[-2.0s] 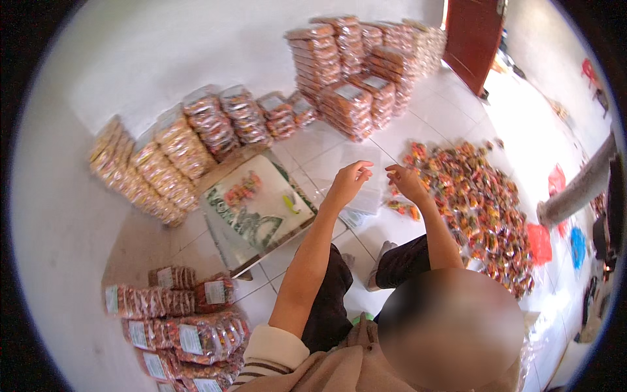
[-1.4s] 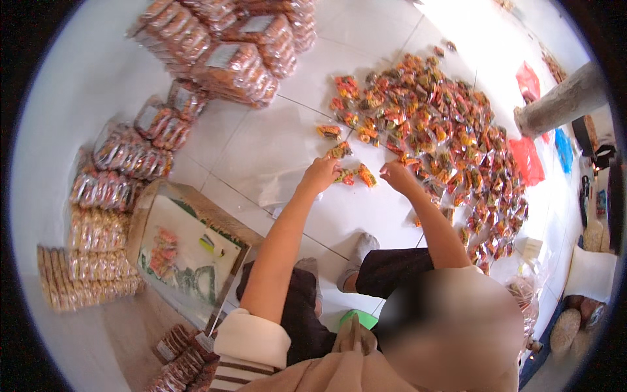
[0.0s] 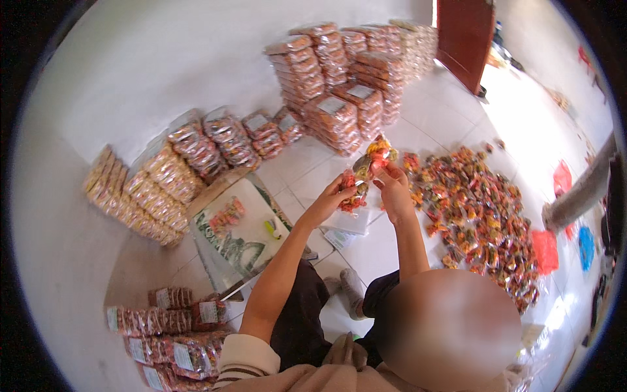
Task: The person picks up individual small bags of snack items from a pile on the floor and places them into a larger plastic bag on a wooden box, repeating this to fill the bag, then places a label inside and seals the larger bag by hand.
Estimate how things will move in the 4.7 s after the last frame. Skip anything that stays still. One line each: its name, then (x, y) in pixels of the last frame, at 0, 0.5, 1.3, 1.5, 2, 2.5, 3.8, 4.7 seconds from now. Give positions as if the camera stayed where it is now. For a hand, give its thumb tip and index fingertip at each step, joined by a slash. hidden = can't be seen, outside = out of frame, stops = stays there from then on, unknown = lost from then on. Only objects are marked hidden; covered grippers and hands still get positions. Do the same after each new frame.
large clear plastic bag: (231, 220) (231, 220) (231, 220) (231, 220) (231, 220) (232, 225) (250, 224) (252, 224)
bunch of small snack packets: (364, 173) (263, 203) (233, 234) (242, 242) (279, 275) (273, 274) (251, 235) (250, 232)
left hand: (356, 186)/(358, 178) (261, 210)/(261, 202) (214, 238)/(227, 227) (242, 264)/(225, 244) (270, 266)/(252, 247) (265, 256)/(257, 242) (244, 215)/(242, 206) (250, 219)/(244, 205)
right hand: (374, 164)/(374, 161) (262, 195)/(260, 184) (226, 225)/(230, 210) (236, 230)/(243, 219) (276, 278)/(283, 264) (269, 255)/(273, 245) (254, 222)/(263, 222) (254, 250)/(260, 240)

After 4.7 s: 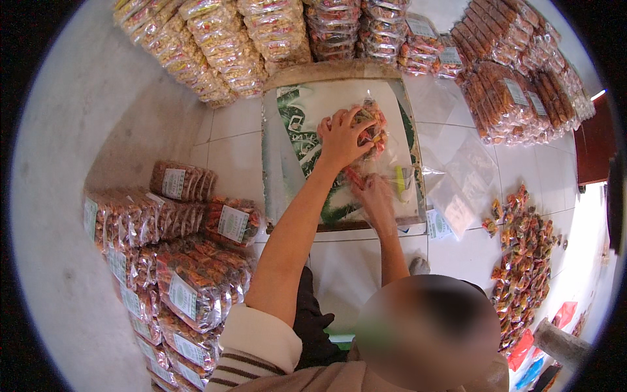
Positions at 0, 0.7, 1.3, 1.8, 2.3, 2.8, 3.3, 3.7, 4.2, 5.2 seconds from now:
large clear plastic bag: (361, 147) (357, 144) (352, 137) (355, 138) (347, 140) (349, 139) stops
bunch of small snack packets: (361, 163) (365, 155) (363, 143) (367, 144) (362, 150) (367, 145) (356, 137) stops
left hand: (370, 145)/(374, 123) (333, 119)/(305, 114) (334, 129)/(308, 129) (345, 136)/(308, 126) (345, 140)/(302, 125) (346, 140)/(303, 124) (349, 136)/(329, 104) (363, 141)/(367, 118) (361, 144)/(373, 124) (528, 280)/(530, 272)
right hand: (351, 188)/(364, 178) (360, 164)/(367, 150) (358, 156)/(363, 143) (354, 145)/(356, 140) (355, 172)/(358, 155) (372, 170)/(384, 149) (364, 160)/(371, 143) (355, 152)/(363, 143) (365, 172)/(367, 158) (529, 284)/(529, 277)

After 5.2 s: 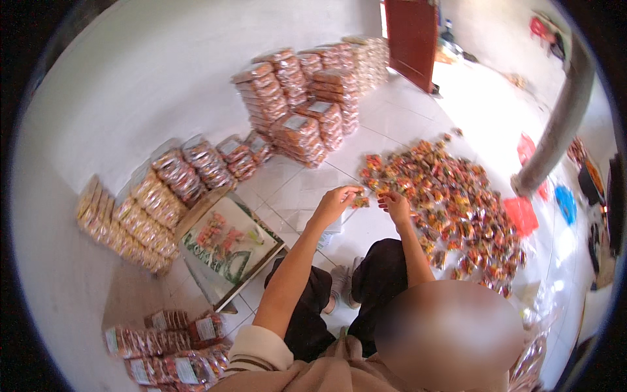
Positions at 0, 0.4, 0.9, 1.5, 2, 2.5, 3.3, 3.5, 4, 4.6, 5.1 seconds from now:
bunch of small snack packets: hidden hidden (425, 237) (417, 223) (418, 222) (411, 187) (313, 175) (306, 174) (298, 179) (253, 197) (214, 233)
left hand: (353, 195)/(355, 190) (387, 218)/(387, 205) (421, 264)/(429, 240) (408, 227)/(414, 217) (412, 232)/(416, 218) (405, 200)/(413, 178) (296, 166)/(301, 156) (304, 179)/(291, 160) (303, 202)/(299, 172) (236, 204)/(238, 191) (184, 236)/(201, 223)
right hand: (384, 193)/(380, 191) (431, 231)/(434, 230) (448, 261)/(459, 252) (430, 229)/(438, 217) (431, 220)/(436, 214) (415, 189)/(419, 185) (320, 180)/(323, 156) (318, 184)/(321, 163) (304, 189)/(309, 168) (255, 214)/(261, 177) (220, 230)/(219, 211)

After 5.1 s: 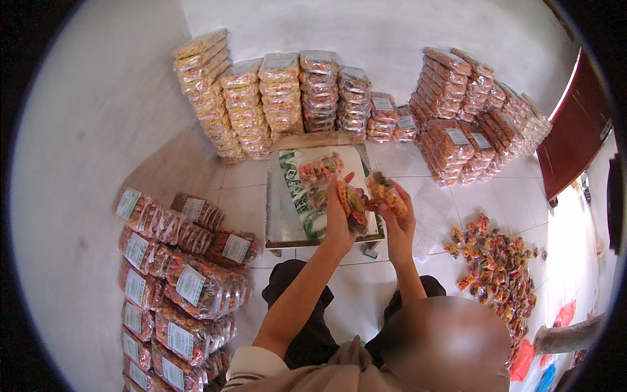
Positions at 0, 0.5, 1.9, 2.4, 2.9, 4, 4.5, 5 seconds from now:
bunch of small snack packets: (369, 201) (355, 204) (337, 205) (329, 208) (392, 194) (347, 244) (342, 222) (324, 210)
left hand: (330, 175)/(351, 173) (326, 182)/(355, 178) (319, 181)/(332, 181) (319, 185)/(327, 184) (337, 209)/(312, 181) (335, 228)/(332, 228) (327, 224)/(322, 219) (314, 197)/(309, 204)
right hand: (380, 205)/(388, 183) (379, 201)/(371, 195) (331, 227)/(342, 190) (327, 226)/(340, 193) (377, 201)/(398, 194) (340, 250)/(359, 241) (333, 226)/(349, 215) (320, 223)/(335, 207)

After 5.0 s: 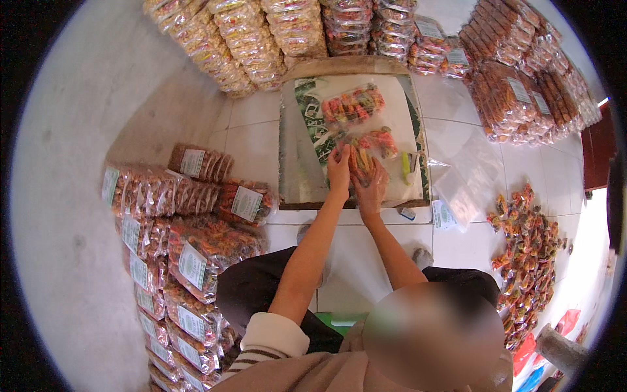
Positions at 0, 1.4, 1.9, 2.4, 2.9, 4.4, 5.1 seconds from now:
bunch of small snack packets: (362, 160) (353, 151) (346, 151) (359, 154) (353, 149) stops
left hand: (349, 143)/(340, 148) (366, 154)/(337, 148) (361, 150)/(337, 144) (364, 154)/(343, 146) (360, 149)/(340, 142) (367, 155)/(339, 140) (366, 155)/(335, 138)
right hand: (354, 177)/(376, 158) (372, 152)/(369, 134) (364, 139)/(368, 120) (372, 167)/(377, 145) (369, 179)/(376, 158) (362, 175)/(366, 154) (373, 150)/(378, 141)

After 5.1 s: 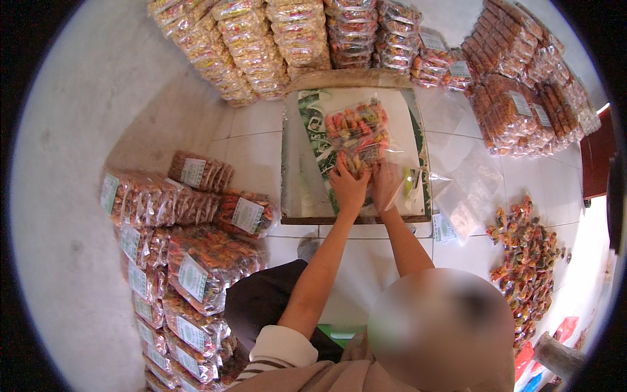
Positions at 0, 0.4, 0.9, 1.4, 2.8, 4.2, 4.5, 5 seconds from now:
bunch of small snack packets: (353, 163) (352, 158) (361, 174) stops
bunch of small snack packets: hidden hidden hidden hidden (502, 268) (557, 254) (560, 248) (515, 221)
left hand: (367, 170)/(336, 153) (366, 169)/(334, 154) (428, 180)/(418, 151) (506, 252)/(509, 240) (500, 269)/(499, 256) (540, 255)/(557, 252) (554, 242)/(557, 214) (520, 199)/(515, 191)
right hand: (374, 165)/(379, 156) (375, 181)/(378, 165) (423, 226)/(424, 220) (510, 250)/(509, 244) (505, 268)/(510, 271) (540, 262)/(565, 244) (552, 258)/(568, 242) (518, 233)/(530, 209)

